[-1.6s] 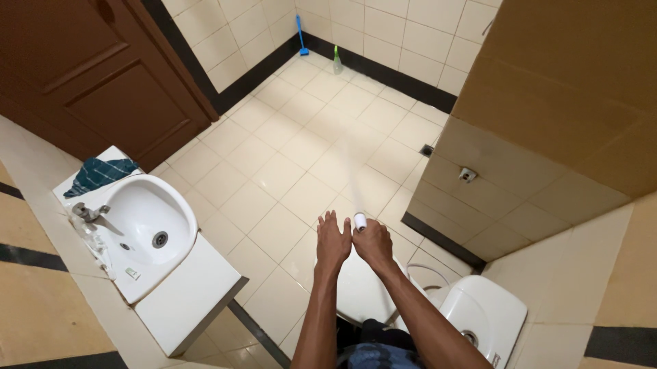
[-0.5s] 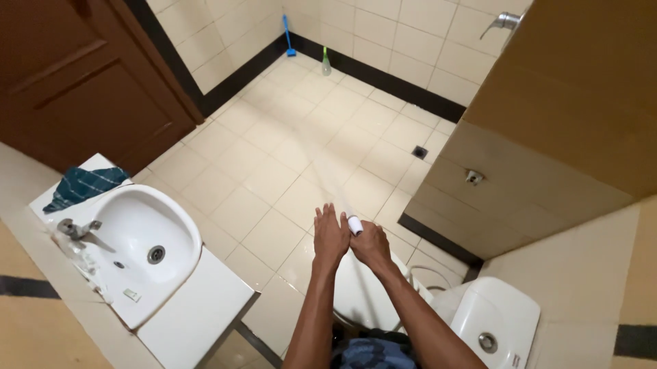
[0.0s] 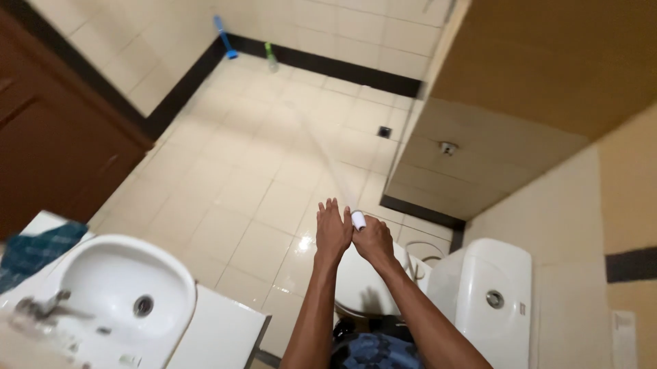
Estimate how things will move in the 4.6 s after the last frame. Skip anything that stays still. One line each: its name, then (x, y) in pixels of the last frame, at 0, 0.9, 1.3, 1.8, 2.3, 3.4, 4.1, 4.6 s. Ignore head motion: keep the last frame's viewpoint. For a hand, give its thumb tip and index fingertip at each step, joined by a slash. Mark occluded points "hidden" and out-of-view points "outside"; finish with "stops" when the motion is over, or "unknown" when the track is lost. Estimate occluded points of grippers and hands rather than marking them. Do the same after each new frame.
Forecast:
white handheld bidet sprayer: (358, 220) (375, 227) (373, 234) (396, 237) (352, 228) (329, 230) (313, 247) (300, 262)
left hand: (348, 210)/(333, 199) (368, 215)/(356, 204) (366, 221)/(354, 211) (388, 225)/(377, 213) (342, 220)/(331, 212) (314, 226)/(299, 223) (298, 246)/(284, 243) (285, 263)/(271, 261)
right hand: (349, 223)/(358, 230) (366, 228)/(372, 237) (364, 235)/(370, 244) (387, 239)/(391, 247) (343, 232)/(352, 240) (321, 237)/(333, 242) (308, 255)/(320, 257) (295, 272)/(310, 274)

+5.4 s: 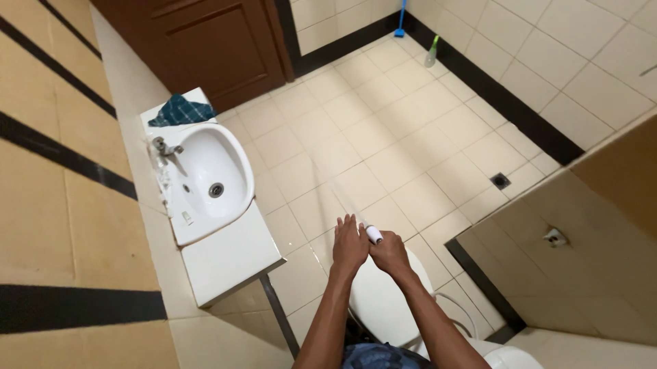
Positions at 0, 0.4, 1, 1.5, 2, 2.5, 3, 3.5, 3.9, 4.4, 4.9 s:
white handheld bidet sprayer: (374, 235) (356, 238) (412, 239) (377, 239) (362, 251) (408, 254) (355, 243) (379, 246) (393, 254) (355, 249) (363, 251)
left hand: (362, 225)/(352, 215) (343, 230)/(333, 222) (400, 226)/(392, 216) (366, 235)/(360, 220) (352, 246)/(346, 228) (398, 245)/(396, 225) (345, 228)/(339, 219) (373, 230)/(366, 221) (386, 237)/(380, 226) (347, 236)/(341, 224) (356, 238)/(352, 225)
right hand: (365, 239)/(371, 247) (348, 244)/(355, 250) (401, 240)/(405, 249) (370, 243)/(375, 251) (356, 257)/(360, 261) (399, 255)/(403, 261) (348, 248)/(353, 253) (371, 248)/(376, 256) (384, 257)/(389, 264) (347, 254)/(354, 261) (357, 258)/(360, 262)

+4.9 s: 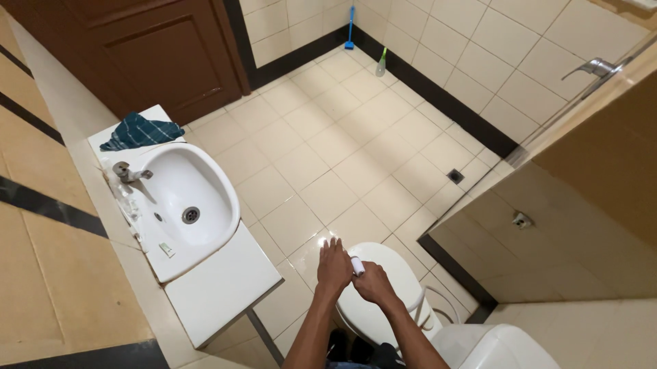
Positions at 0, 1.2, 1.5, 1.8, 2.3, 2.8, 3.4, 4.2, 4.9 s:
white handheld bidet sprayer: (357, 265) (364, 265) (366, 265) (372, 263) (392, 261) (415, 263) (410, 261) stops
left hand: (345, 253)/(338, 241) (352, 249)/(343, 238) (355, 249)/(347, 238) (361, 247)/(352, 236) (382, 244)/(374, 234) (406, 248)/(399, 237) (400, 248)/(391, 236) stops
right hand: (352, 274)/(356, 277) (358, 270)/(362, 275) (360, 269)/(364, 275) (366, 268)/(369, 272) (386, 265)/(389, 271) (408, 267)/(411, 272) (403, 264)/(405, 270) stops

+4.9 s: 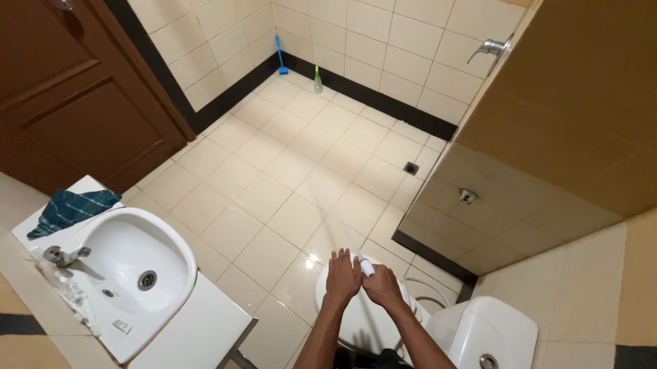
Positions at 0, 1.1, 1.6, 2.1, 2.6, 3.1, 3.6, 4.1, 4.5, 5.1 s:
white handheld bidet sprayer: (366, 268) (383, 271) (391, 272) (381, 271) (343, 269) (334, 269) (351, 269) (321, 276) (313, 277) (329, 267)
left hand: (357, 259)/(346, 249) (373, 261)/(363, 252) (381, 263)/(372, 253) (372, 262)/(363, 253) (332, 261)/(322, 251) (322, 259)/(312, 249) (339, 258)/(329, 248) (308, 266)/(298, 256) (300, 267)/(290, 258) (315, 255)/(305, 247)
right hand: (360, 273)/(366, 278) (374, 273)/(380, 281) (382, 275)/(387, 282) (373, 273)/(378, 281) (336, 276)/(343, 281) (329, 274)/(335, 279) (346, 275)/(350, 279) (316, 283)/(322, 289) (306, 284)/(314, 289) (321, 274)/(328, 278)

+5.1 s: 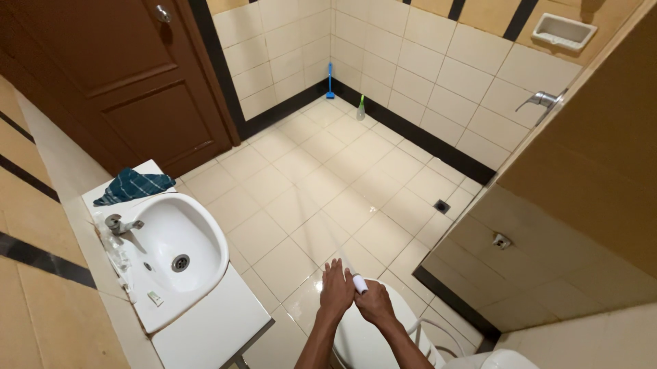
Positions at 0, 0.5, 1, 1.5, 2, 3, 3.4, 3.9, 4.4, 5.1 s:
white handheld bidet sprayer: (360, 284) (362, 283) (362, 284) (364, 284) (368, 283) (381, 282) (389, 284) (402, 289) (412, 294) (419, 294)
left hand: (347, 270)/(338, 260) (349, 267)/(338, 258) (348, 267)/(336, 258) (349, 266)/(339, 256) (356, 265)/(345, 255) (369, 266)/(360, 254) (377, 267)/(368, 257) (391, 271)/(382, 260) (400, 278)/(392, 266) (408, 279)/(400, 267)
right hand: (352, 289)/(358, 295) (354, 286)/(361, 294) (353, 286)/(360, 292) (355, 286)/(361, 292) (361, 285)/(366, 291) (372, 281)/(377, 288) (380, 284)/(384, 290) (392, 288)/(397, 295) (404, 292)/(407, 299) (409, 290)/(414, 299)

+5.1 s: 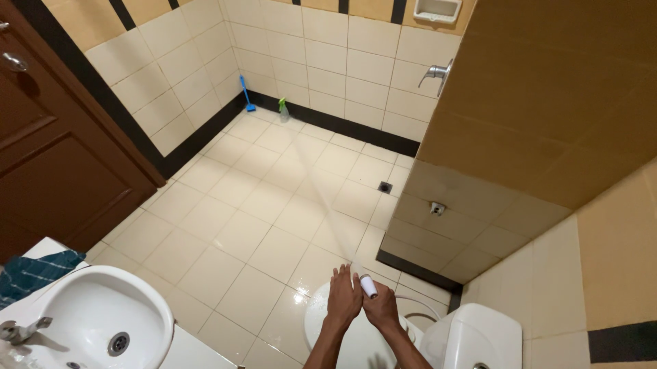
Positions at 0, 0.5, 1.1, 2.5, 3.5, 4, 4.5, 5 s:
white handheld bidet sprayer: (369, 287) (367, 287) (363, 289) (339, 290) (341, 292) (349, 288) (352, 287) (344, 291)
left hand: (356, 276)/(347, 265) (354, 276)/(345, 266) (351, 278)/(340, 267) (325, 281)/(315, 271) (327, 282)/(316, 273) (333, 283)/(321, 273) stops
right hand: (359, 287)/(365, 293) (357, 287)/(364, 292) (353, 289)/(359, 294) (331, 293)/(336, 298) (331, 294)/(339, 300) (343, 290)/(348, 296) (346, 291)/(351, 297) (338, 295)/(344, 301)

